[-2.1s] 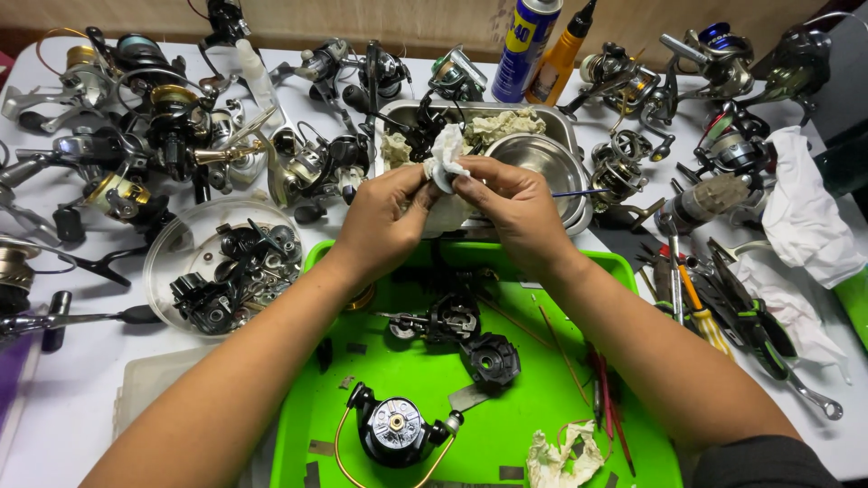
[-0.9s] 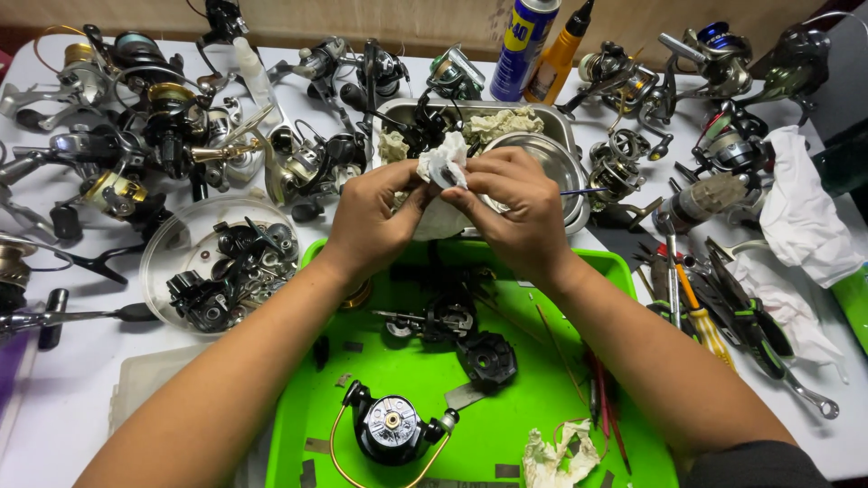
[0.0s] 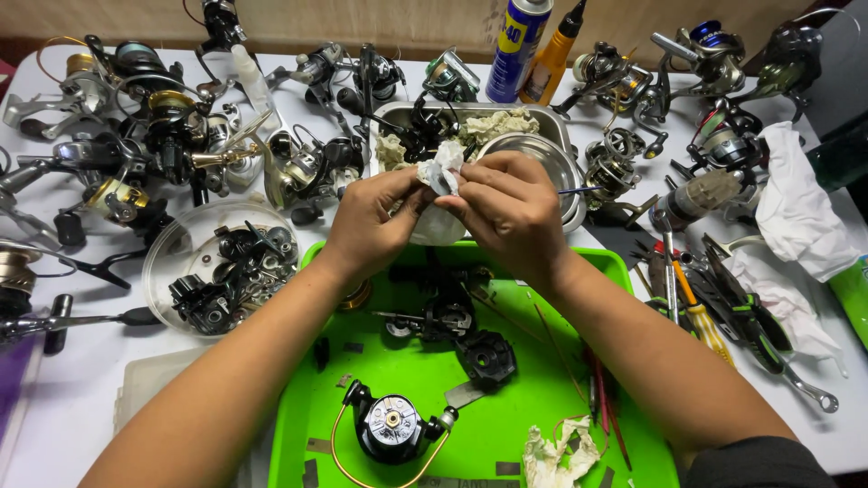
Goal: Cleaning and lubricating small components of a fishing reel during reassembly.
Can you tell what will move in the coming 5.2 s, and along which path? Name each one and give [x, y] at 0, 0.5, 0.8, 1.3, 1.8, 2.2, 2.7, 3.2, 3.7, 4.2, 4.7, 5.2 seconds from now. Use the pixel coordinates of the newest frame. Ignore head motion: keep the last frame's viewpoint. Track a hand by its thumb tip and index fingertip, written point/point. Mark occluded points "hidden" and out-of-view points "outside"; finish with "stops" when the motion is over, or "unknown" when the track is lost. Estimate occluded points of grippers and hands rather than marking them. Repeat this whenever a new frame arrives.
white tissue: [443, 163] [439, 169] [436, 172] [435, 181] [444, 190] [445, 179] [446, 177] [451, 154] [461, 151] [459, 151] [454, 165] [471, 195]
grey metal drive gear with shaft: [445, 179] [444, 175] [442, 175] [441, 170] [448, 175] [444, 177] [443, 184] [449, 178] [454, 172] [467, 175] [483, 179] [493, 208]
left hand: [430, 185]/[440, 187] [428, 186]/[441, 184] [426, 185]/[436, 186] [423, 181]/[431, 185] [423, 170]/[434, 163] [435, 181]/[441, 167] [431, 183]/[443, 172] [431, 178]/[442, 171] [381, 149]/[393, 100] [448, 183]/[450, 142] [460, 185]/[461, 165] [476, 209]/[485, 187]
right hand: [445, 193]/[457, 194] [442, 187]/[456, 191] [444, 188]/[456, 194] [461, 173]/[440, 159] [457, 174]/[454, 162] [458, 177]/[453, 169] [452, 181]/[451, 181] [490, 156]/[463, 147] [471, 165]/[473, 149] [470, 164]/[467, 140] [493, 184]/[486, 170] [498, 206]/[495, 201]

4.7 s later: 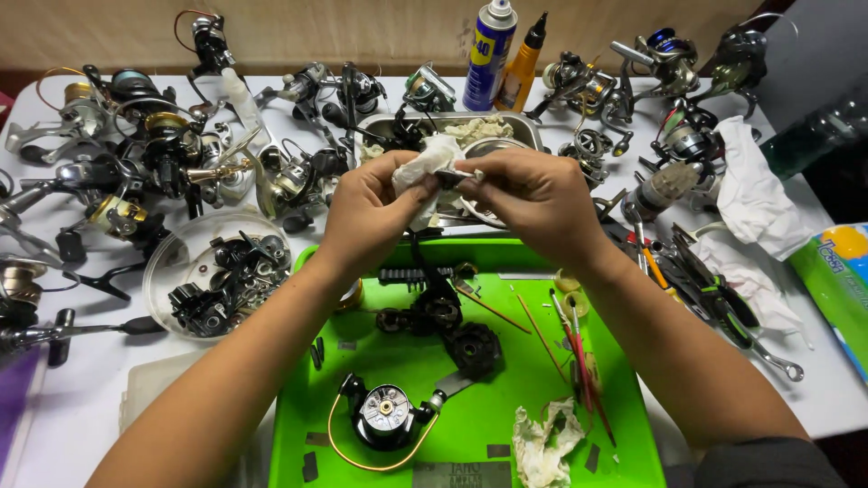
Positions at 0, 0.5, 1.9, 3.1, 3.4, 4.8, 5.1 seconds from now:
white tissue: [429, 165] [445, 191] [500, 243] [416, 194] [414, 209] [439, 221] [442, 222]
grey metal drive gear with shaft: [454, 175] [469, 200] [538, 363] [505, 326] stops
left hand: [436, 184]/[436, 166] [452, 205]/[459, 184] [483, 233]/[469, 255] [377, 151]/[423, 92] [373, 156]/[432, 95] [505, 333]/[552, 292] [509, 331]/[568, 305]
right hand: [464, 180]/[457, 167] [470, 199]/[466, 194] [544, 385]/[538, 373] [465, 218]/[428, 202] [444, 238]/[416, 202] [463, 239]/[444, 229] [465, 214]/[461, 225]

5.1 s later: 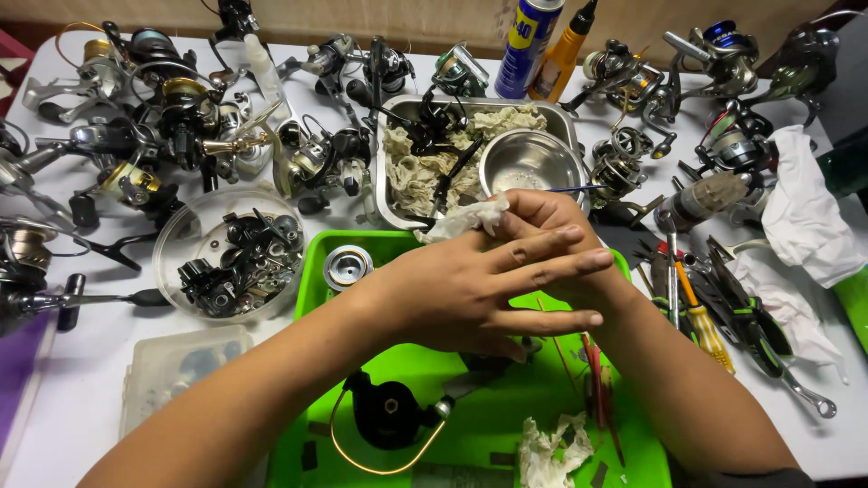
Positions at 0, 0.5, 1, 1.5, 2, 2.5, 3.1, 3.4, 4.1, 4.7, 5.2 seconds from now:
white tissue: [465, 220] [569, 151] [488, 199] [506, 164] [489, 170] [486, 161] [487, 165] [488, 164] [465, 214] [456, 238] [455, 229]
left hand: [526, 343]/[594, 325] [499, 280]/[533, 268] [466, 243]/[495, 250] [485, 257]/[501, 247] [477, 248]/[519, 207] [461, 223]/[482, 227] [460, 220]/[491, 218] [470, 232]/[485, 229] [469, 259]/[474, 267] [467, 241]/[468, 258] [462, 253]/[464, 261]
right hand: [491, 214]/[485, 225] [605, 137]/[596, 134] [506, 215]/[494, 224] [541, 169]/[519, 185] [509, 173]/[487, 168] [501, 175]/[491, 168] [508, 169]/[491, 168] [508, 172]/[493, 169] [484, 211]/[479, 234] [457, 243]/[458, 232] [464, 248]/[444, 228]

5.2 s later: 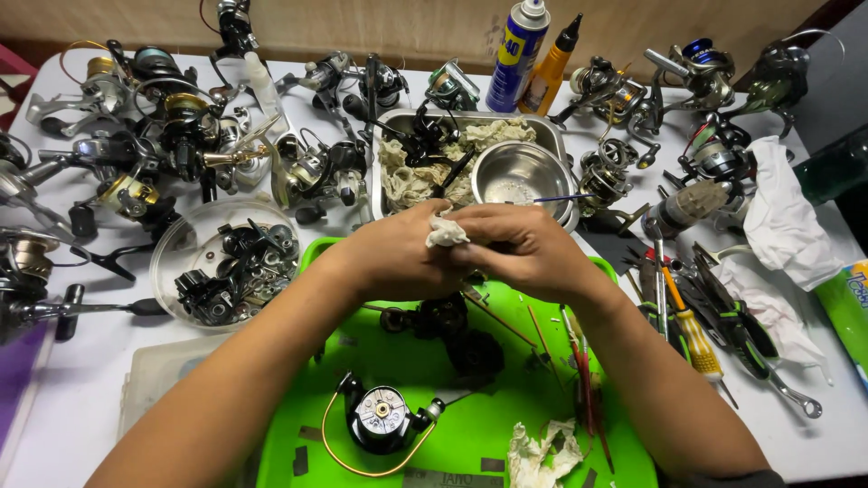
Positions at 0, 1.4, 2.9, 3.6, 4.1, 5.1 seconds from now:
white tissue: [446, 233] [462, 223] [493, 174] [464, 197] [449, 198] [475, 190]
left hand: [454, 257]/[456, 265] [474, 317]/[457, 167] [409, 186]/[405, 102] [466, 247]/[460, 143] [475, 280]/[486, 169] [474, 281]/[458, 165]
right hand: [455, 251]/[436, 232] [474, 231]/[468, 205] [520, 174]/[496, 186] [455, 238]/[468, 239] [456, 246]/[461, 240] [479, 224]/[479, 201]

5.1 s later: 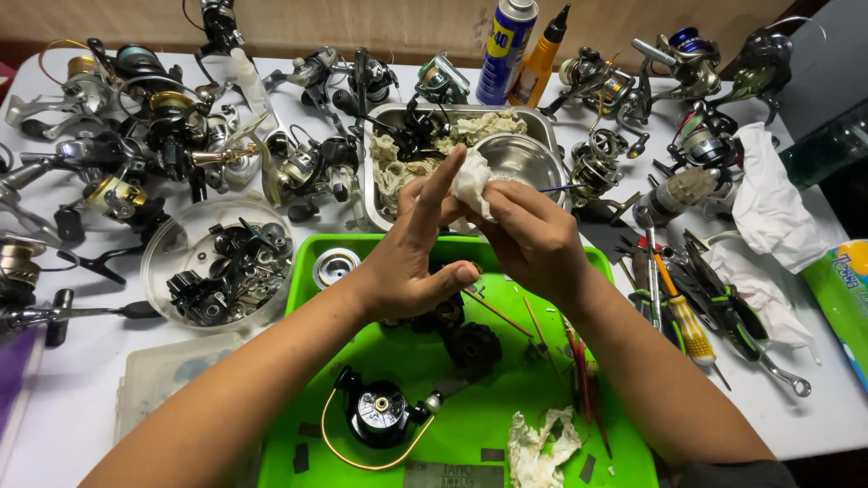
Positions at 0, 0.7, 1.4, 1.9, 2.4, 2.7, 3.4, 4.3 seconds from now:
white tissue: [472, 182] [485, 185] [478, 203] [471, 176] [464, 195] [475, 200] [433, 198] [433, 198]
left hand: [474, 272]/[455, 157] [479, 281]/[484, 186] [458, 202]/[463, 174] [455, 184]/[467, 158] [453, 197]/[458, 175] [468, 203]/[478, 193] [387, 159]/[367, 98] [461, 224]/[485, 213]
right hand: [477, 216]/[476, 193] [486, 204]/[504, 213] [479, 185]/[481, 191] [488, 183]/[481, 174] [462, 198]/[465, 165] [481, 195]/[474, 173] [474, 185]/[466, 152] [547, 375]/[519, 332]

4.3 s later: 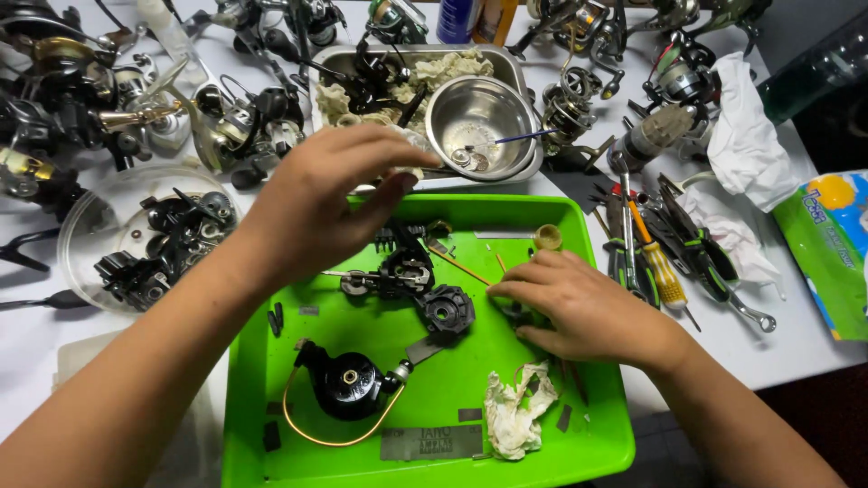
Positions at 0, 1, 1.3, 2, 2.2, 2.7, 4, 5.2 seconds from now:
white tissue: [389, 153] [389, 153] [389, 153] [389, 153] [389, 153] [382, 153] [407, 150] [407, 150]
grey metal drive gear with shaft: [515, 310] [414, 234] [387, 243] [384, 233] [375, 229] [347, 215] [382, 230] [400, 271]
left hand: [413, 180]/[438, 165] [402, 277]/[404, 210] [399, 266]/[398, 211] [390, 256]/[390, 204] [385, 254]/[380, 203] [367, 234]/[359, 182] [395, 256]/[391, 210] [408, 289]/[414, 245]
right hand: [520, 334]/[490, 293] [425, 234]/[422, 220] [402, 241]/[396, 230] [414, 234]/[410, 225] [438, 201]/[428, 201] [403, 171]/[407, 159] [443, 104]/[439, 78] [524, 292]/[529, 297]

